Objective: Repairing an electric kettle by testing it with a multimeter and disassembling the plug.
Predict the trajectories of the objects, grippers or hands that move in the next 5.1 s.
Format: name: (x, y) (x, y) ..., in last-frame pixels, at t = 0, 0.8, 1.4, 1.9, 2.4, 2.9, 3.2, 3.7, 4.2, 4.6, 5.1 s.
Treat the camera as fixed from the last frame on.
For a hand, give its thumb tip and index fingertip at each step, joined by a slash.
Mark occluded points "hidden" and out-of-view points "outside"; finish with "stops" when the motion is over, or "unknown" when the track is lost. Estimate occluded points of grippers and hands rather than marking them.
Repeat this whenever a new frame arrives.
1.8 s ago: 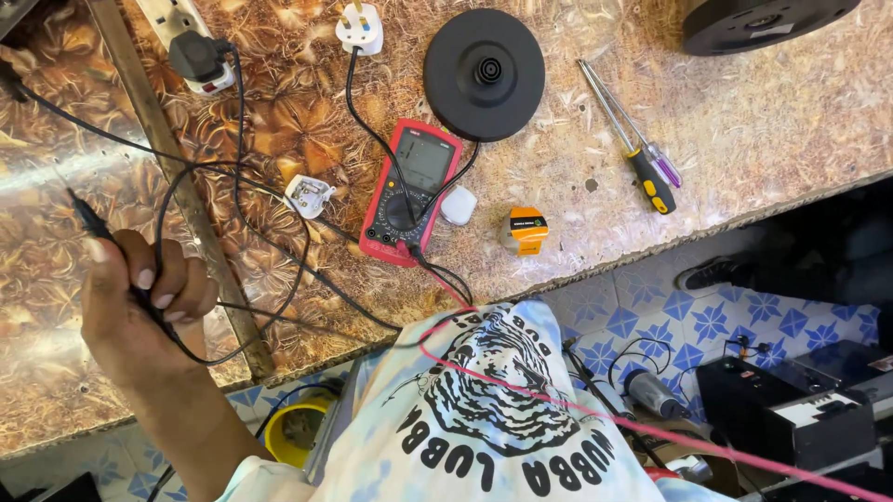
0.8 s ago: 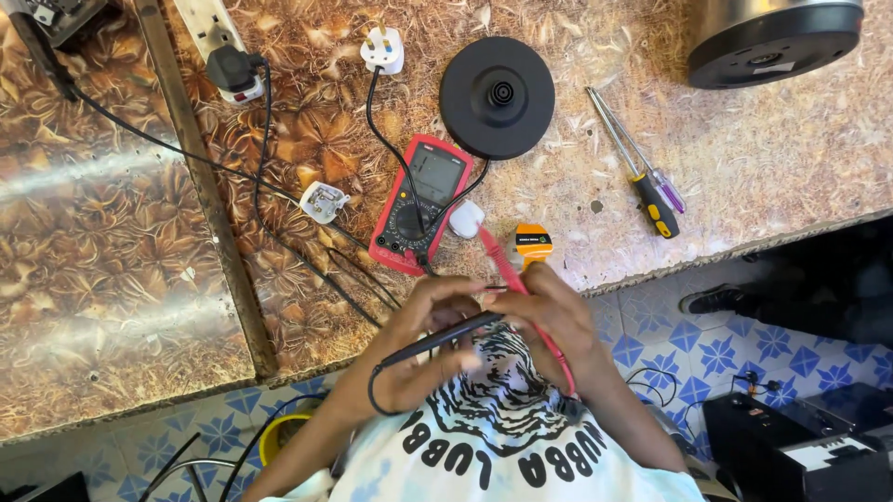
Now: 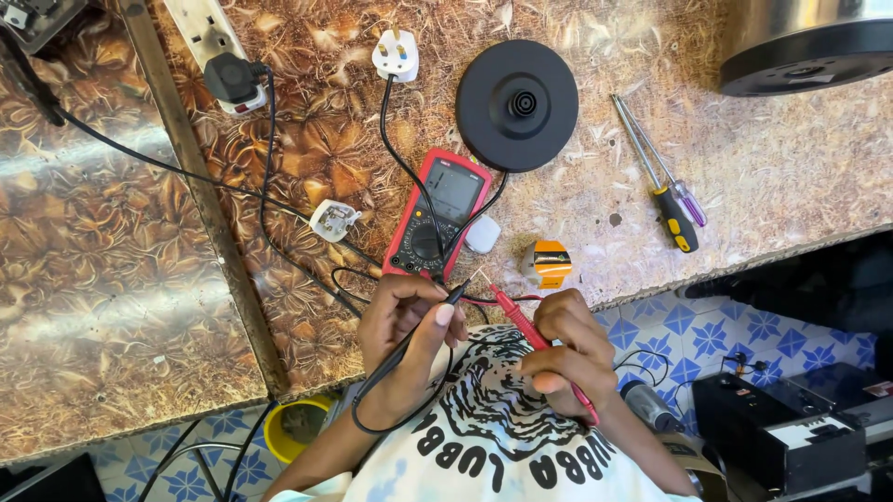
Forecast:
black multimeter probe: (426, 328) (335, 75) (361, 80) (359, 82) (359, 87) (359, 92) (365, 94) stops
red multimeter probe: (533, 336) (587, 154) (601, 110) (582, 111) (578, 112) (579, 111) (581, 114) (583, 113) (590, 105) stops
left hand: (444, 307)/(439, 299) (360, 46)/(352, 29) (383, 62)/(378, 49) (382, 63)/(376, 51) (383, 64)/(377, 51) (387, 67)/(381, 57) (396, 70)/(388, 59) stops
right hand: (536, 388)/(521, 360) (567, 154)/(575, 120) (570, 103)/(573, 99) (548, 99)/(551, 91) (546, 99)/(548, 93) (547, 99)/(549, 91) (549, 102)/(550, 92) (553, 101)/(554, 92) (559, 91)/(559, 81) stops

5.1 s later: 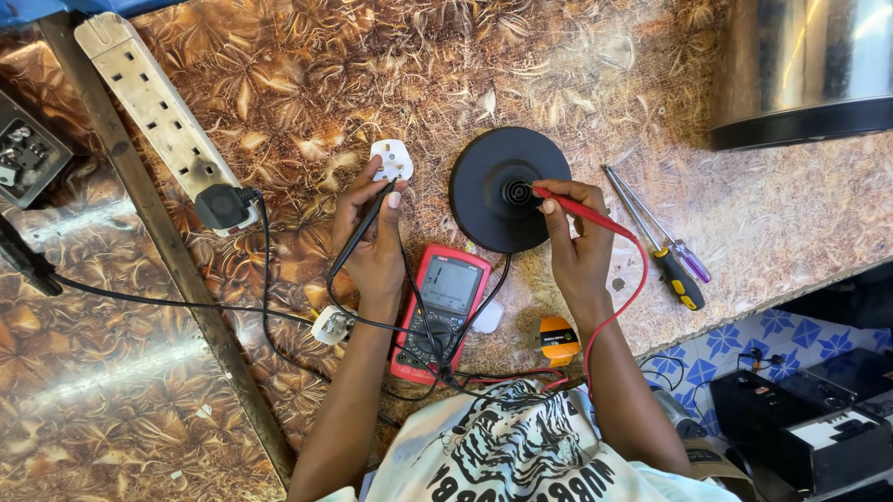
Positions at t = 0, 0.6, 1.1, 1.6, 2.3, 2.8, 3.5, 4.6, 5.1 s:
black multimeter probe: (363, 226) (364, 227) (364, 228) (350, 223) (372, 198) (374, 189) (372, 192) (361, 244) (383, 417)
red multimeter probe: (585, 212) (581, 212) (580, 211) (585, 213) (580, 217) (581, 224) (561, 220) (566, 304) (540, 300)
white three-pin kettle plug: (391, 160) (391, 161) (392, 161) (395, 160) (400, 159) (397, 158) (397, 159) (408, 174) (408, 174)
left hand: (391, 197)/(386, 186) (391, 198)/(387, 187) (392, 198)/(387, 187) (377, 190)/(372, 175) (391, 175)/(387, 162) (389, 175)/(385, 162) (389, 174)/(386, 162) (373, 212)/(366, 186) (356, 382)/(382, 355)
right hand: (551, 198)/(550, 187) (549, 200)/(549, 189) (549, 199)/(548, 189) (553, 202)/(550, 192) (555, 201)/(554, 189) (554, 199)/(552, 190) (528, 195)/(528, 184) (585, 287)/(544, 271) outside

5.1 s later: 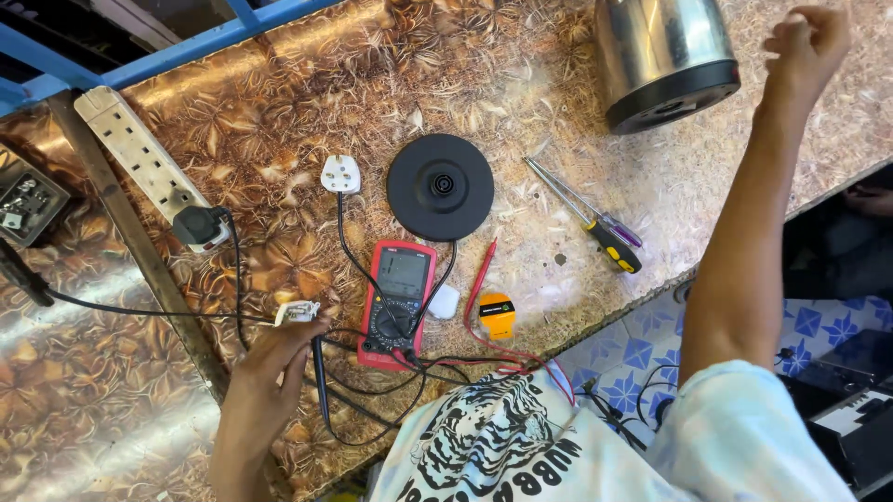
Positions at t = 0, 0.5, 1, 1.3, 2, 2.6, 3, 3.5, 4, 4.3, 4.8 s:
red multimeter probe: (481, 275) (481, 275) (481, 275) (481, 275) (481, 275) (481, 275) (476, 294) (642, 244) (588, 209) (607, 239) (570, 298)
steel electric kettle: (666, 56) (635, 42) (504, 85) (435, 151) (459, 166) (447, 150) stops
left hand: (302, 353)/(322, 323) (321, 330)/(336, 309) (346, 283)/(352, 259) (349, 287)/(352, 266) (344, 291)/(341, 269) (353, 291)/(353, 261) (266, 337)/(281, 315) (324, 316)/(337, 296) (236, 337)/(246, 312) (266, 325)/(269, 308) (348, 364)/(331, 367)
right hand: (782, 29)/(776, 20) (693, 51)/(688, 48) (575, 124)/(595, 116) (513, 191)/(526, 184) (524, 200)/(533, 195) (516, 173)/(534, 153) (486, 273)/(474, 269) (616, 233)/(625, 204) (543, 189)/(563, 156) (566, 232)/(591, 185) (553, 301)/(543, 263)

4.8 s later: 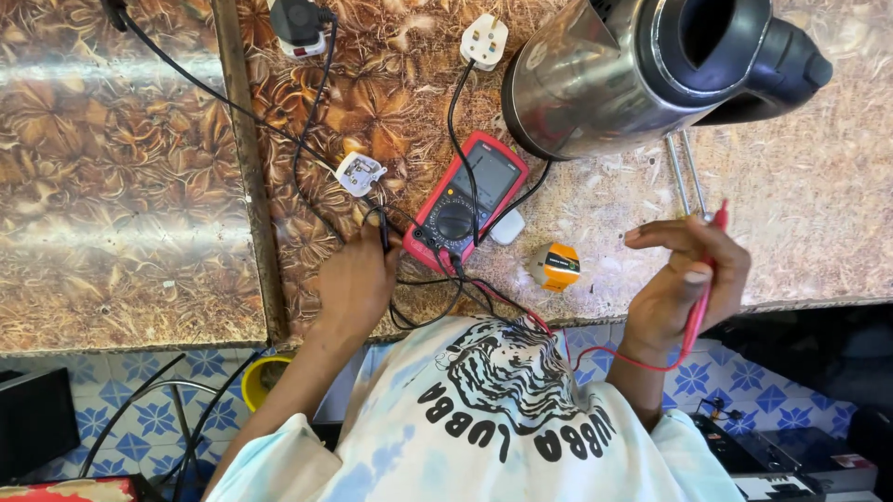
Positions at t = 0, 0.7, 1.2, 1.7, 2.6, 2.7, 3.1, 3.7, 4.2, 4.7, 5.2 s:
black multimeter probe: (384, 234) (485, 259) (411, 48) (426, 54) (429, 61) (428, 61) (387, 61) (358, 260) stops
red multimeter probe: (705, 279) (514, 217) (496, 155) (489, 120) (485, 117) (484, 117) (482, 178) (418, 326) stops
white three-pin kettle plug: (484, 42) (484, 42) (484, 42) (484, 42) (484, 42) (484, 42) (484, 42) (484, 42) (483, 59) (492, 40) (372, 106)
round black kettle base: (523, 137) (523, 137) (523, 137) (523, 137) (523, 137) (523, 137) (523, 137) (523, 137) (523, 137) (523, 137) (535, 155)
left hand: (397, 247)/(378, 243) (455, 260)/(469, 234) (427, 43)/(430, 21) (458, 45)/(446, 38) (455, 51)/(448, 47) (455, 52)/(448, 48) (414, 43)/(422, 21) (331, 243)/(387, 230) (477, 85)/(473, 12) (491, 74)/(489, 31) (362, 103)/(370, 80)
right hand: (704, 273)/(695, 230) (479, 216)/(468, 192) (482, 119)/(473, 85) (476, 105)/(481, 93) (475, 106)/(479, 90) (476, 106)/(479, 90) (479, 183)/(457, 157) (564, 277)/(538, 265) (856, 117)/(823, 61) (835, 95)/(776, 75) (759, 160)/(739, 137)

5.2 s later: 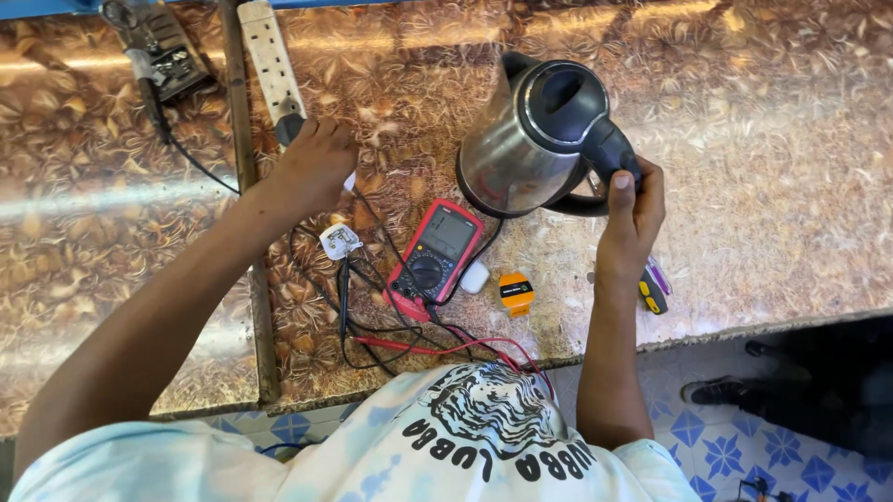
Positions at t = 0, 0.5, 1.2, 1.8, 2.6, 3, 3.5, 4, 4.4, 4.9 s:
white three-pin kettle plug: (347, 179) (308, 22) (264, 14) (263, 21) (266, 15) (263, 12) (259, 7) (255, 3) (252, 7) outside
steel electric kettle: (530, 139) (521, 98) (502, 53) (503, 55) (498, 65) (484, 75) (489, 66) (489, 55) (500, 40) (498, 30)
round black kettle base: (483, 205) (478, 171) (472, 133) (473, 125) stops
left hand: (340, 178)/(345, 160) (313, 28)/(304, 9) (272, 17)/(255, 3) (270, 37)/(245, 1) (283, 60)/(276, 58) (293, 57)/(278, 57) (292, 45)/(276, 48) (284, 52)/(272, 36) (276, 59)/(266, 44) (273, 45)/(262, 27)
right hand: (627, 174)/(617, 164) (605, 121)/(602, 120) (581, 62)/(582, 76) (578, 64)/(578, 72) (608, 40)/(585, 52) (616, 25)/(581, 58) (604, 32)/(579, 36) (582, 72)/(564, 57) (404, 127)/(424, 64) (391, 93)/(414, 29)

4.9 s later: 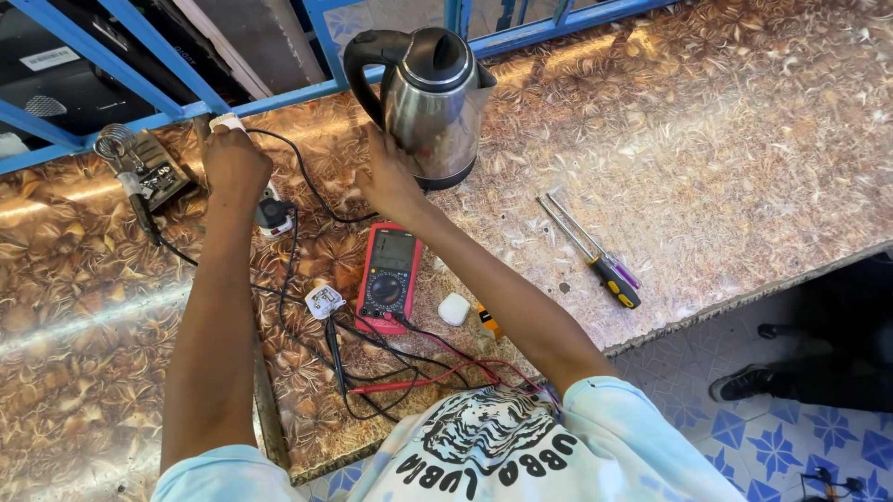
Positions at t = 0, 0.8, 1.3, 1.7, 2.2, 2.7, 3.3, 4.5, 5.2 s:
white three-pin kettle plug: (226, 125) (226, 132) (226, 132) (226, 132) (226, 132) (226, 132) (226, 132) (278, 110) (398, 192)
left hand: (252, 157)/(241, 145) (424, 62)/(376, 27) (422, 66)/(380, 35) (424, 64)/(375, 33) (423, 67)/(369, 29) (422, 66)/(369, 32) (397, 87)/(350, 50) (279, 121)/(265, 102) (418, 201)/(416, 172)
right hand: (357, 176)/(366, 122) (427, 350)/(412, 332) (416, 367)/(398, 344) (416, 369)/(402, 350) (415, 376)/(404, 356) (417, 381)/(404, 360) (434, 402)/(415, 383) (499, 388)/(482, 368) (491, 325)/(498, 277)

